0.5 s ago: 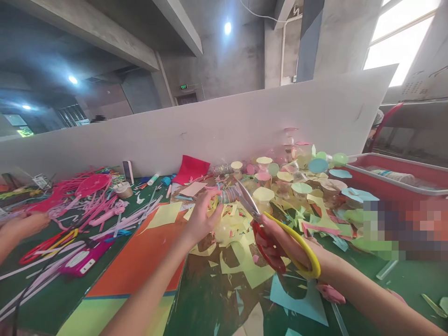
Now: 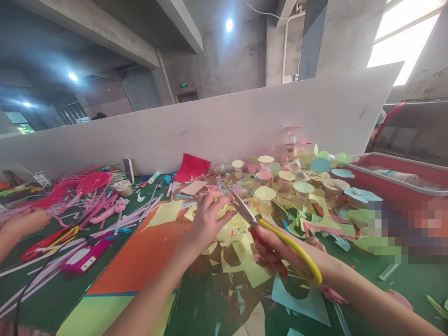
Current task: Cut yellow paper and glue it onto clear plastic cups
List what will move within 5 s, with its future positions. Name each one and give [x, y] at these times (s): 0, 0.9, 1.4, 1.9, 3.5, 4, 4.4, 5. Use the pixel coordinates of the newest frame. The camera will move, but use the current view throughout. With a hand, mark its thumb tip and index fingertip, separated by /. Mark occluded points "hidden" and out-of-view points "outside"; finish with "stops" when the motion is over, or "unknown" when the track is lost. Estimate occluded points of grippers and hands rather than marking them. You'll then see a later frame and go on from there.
clear cup with yellow paper top: [222, 210] [221, 216] [214, 213] [211, 210] [215, 217] [227, 224] [227, 223] [222, 223]
left hand: [232, 210]/[232, 202] [224, 206]/[227, 209] [206, 196]/[209, 202] [204, 194]/[206, 198] [215, 206]/[220, 204] [230, 220]/[232, 218] [226, 216]/[228, 206] [219, 211]/[217, 213]

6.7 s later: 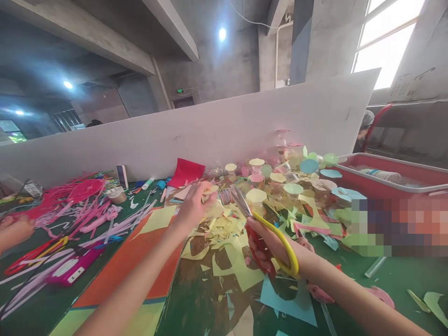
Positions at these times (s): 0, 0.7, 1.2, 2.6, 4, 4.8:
scissors with red and yellow handles: [262, 227] [257, 224] [264, 222] [256, 225] [250, 225] [249, 231]
clear cup with yellow paper top: [210, 195] [225, 154] [257, 153] [233, 185] stops
left hand: [214, 193]/[212, 191] [230, 154]/[226, 150] [263, 154]/[257, 153] [235, 159]/[228, 160] [220, 200]/[219, 198] [217, 205]/[213, 199]
right hand: [247, 217]/[260, 252] [244, 219]/[258, 254] [244, 221]/[258, 250] [242, 222]/[259, 255] [246, 219]/[261, 256] [244, 224]/[268, 262]

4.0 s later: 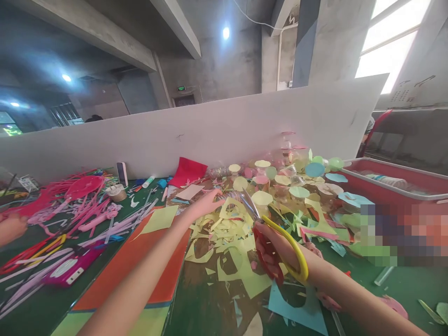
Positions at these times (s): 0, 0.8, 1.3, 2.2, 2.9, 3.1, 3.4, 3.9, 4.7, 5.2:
scissors with red and yellow handles: [270, 231] [272, 245] [268, 244] [254, 245] [259, 256] stops
stack of clear plastic cups: [230, 199] [230, 199] [230, 199] [213, 198] [230, 211] [236, 218] [246, 226] [245, 225] [222, 209] [222, 209]
single clear plastic cup: hidden hidden hidden hidden [240, 215] [246, 222] [254, 229] [252, 228] stops
left hand: [223, 201]/[221, 198] [220, 206]/[216, 199] [212, 208]/[218, 205] [211, 194]/[207, 191] [232, 209]/[236, 208] [240, 214]/[245, 215] [251, 227]/[252, 229] [247, 230]/[246, 231] [224, 209]/[232, 202] [228, 205]/[232, 205]
right hand: [254, 222]/[270, 261] [252, 228]/[279, 268] [253, 225]/[271, 265] [261, 251]/[260, 238] [262, 252]/[261, 245] [255, 241]/[258, 229] [250, 240]/[254, 235] [251, 237]/[258, 243] [263, 222]/[265, 234] [265, 222]/[262, 222]

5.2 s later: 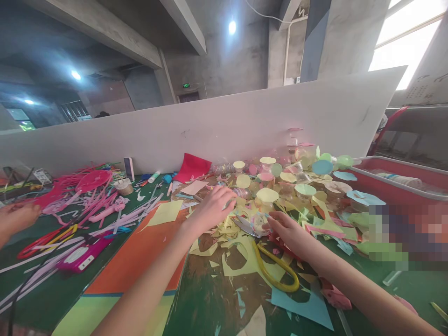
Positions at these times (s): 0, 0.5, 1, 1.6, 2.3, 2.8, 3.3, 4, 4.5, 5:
single clear plastic cup: [260, 221] [252, 214] [251, 213] hidden hidden hidden hidden [254, 210] stops
yellow paper sheet: [166, 212] [176, 197] [184, 186] [246, 223] [250, 219] [255, 219] [255, 222] [262, 233] [267, 244] [270, 248]
right hand: [269, 217]/[267, 218] [267, 223]/[261, 218] [265, 227]/[256, 222] [266, 231]/[250, 221] [263, 220]/[262, 231] [262, 221]/[262, 225] [263, 222]/[265, 227] [264, 219]/[265, 231] [264, 219]/[262, 228] [269, 212]/[271, 222]

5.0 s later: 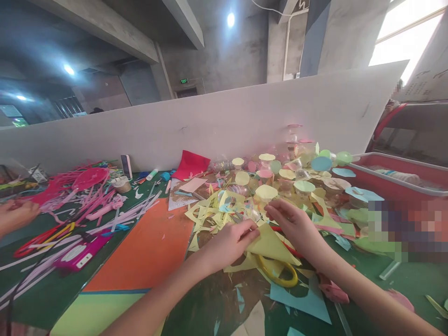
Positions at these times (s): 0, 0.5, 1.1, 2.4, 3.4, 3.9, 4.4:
yellow paper sheet: [270, 245] [259, 226] [257, 224] [257, 219] [253, 200] [264, 203] [261, 201]
left hand: [258, 231]/[256, 242] [251, 218]/[249, 228] [248, 218]/[246, 226] [250, 217]/[246, 228] [247, 214]/[246, 222] [254, 220]/[255, 226] [254, 220]/[257, 215]
right hand: [268, 208]/[270, 219] [264, 213]/[264, 224] [261, 219]/[280, 232] [266, 212]/[280, 229] [253, 222]/[254, 226] [252, 222]/[259, 237] [270, 200]/[275, 214]

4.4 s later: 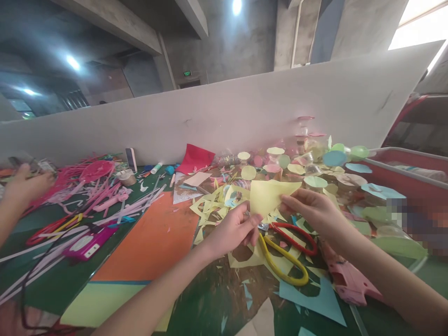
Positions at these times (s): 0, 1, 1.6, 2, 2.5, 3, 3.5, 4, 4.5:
yellow paper sheet: [270, 196] [258, 212] [258, 210] [259, 214] [259, 208] [261, 206] [262, 207] [268, 217] [268, 217]
left hand: [263, 215]/[265, 210] [250, 206]/[249, 212] [251, 206]/[250, 205] [252, 207]/[251, 205] [254, 210]/[254, 214] [254, 210]/[253, 222] [258, 216]/[255, 225] [261, 221]/[255, 233] [261, 221]/[254, 234]
right hand: [280, 195]/[284, 209] [282, 194]/[285, 213] [272, 218]/[258, 209] [274, 218]/[258, 215] [278, 216]/[261, 214] [270, 211]/[275, 224] [269, 212]/[271, 209] [270, 211]/[284, 224] [271, 208]/[285, 223]

